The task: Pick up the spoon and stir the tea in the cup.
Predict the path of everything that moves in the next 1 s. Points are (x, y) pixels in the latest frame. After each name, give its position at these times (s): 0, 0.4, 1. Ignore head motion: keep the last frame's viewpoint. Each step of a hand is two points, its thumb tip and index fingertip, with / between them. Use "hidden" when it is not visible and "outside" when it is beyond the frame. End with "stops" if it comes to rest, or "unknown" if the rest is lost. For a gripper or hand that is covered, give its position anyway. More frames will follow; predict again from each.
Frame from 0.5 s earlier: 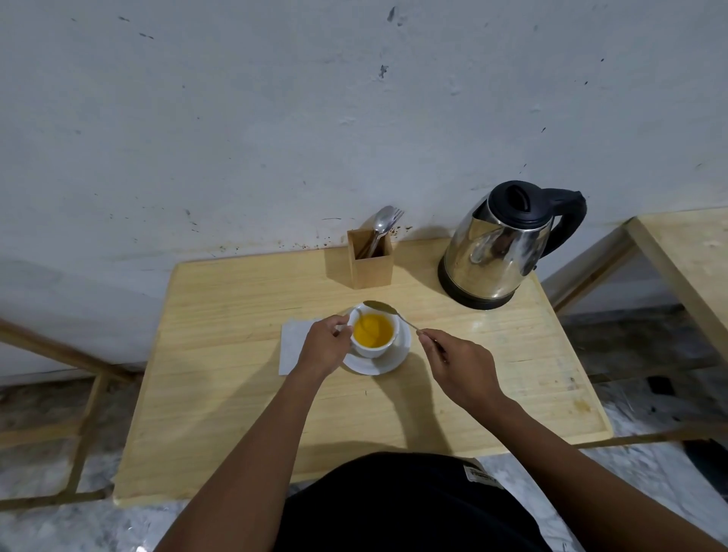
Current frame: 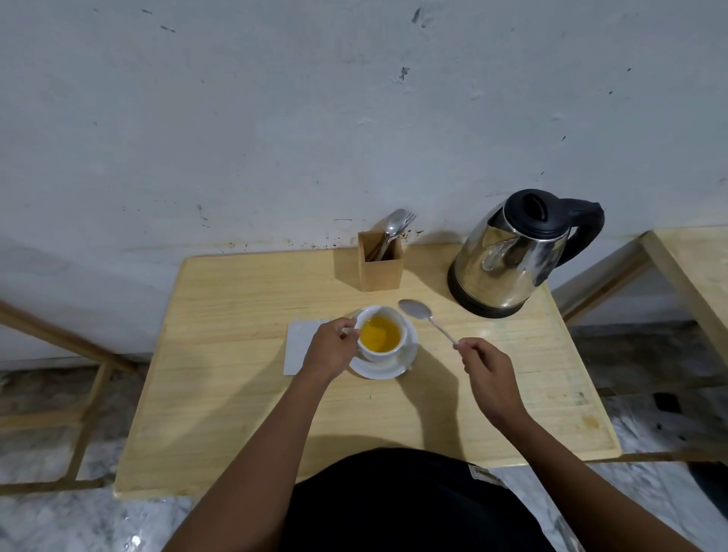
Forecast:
metal spoon: (438, 327) (451, 336) (439, 339)
right hand: (461, 346)/(452, 352) (460, 348)/(452, 350) (443, 351)/(436, 350)

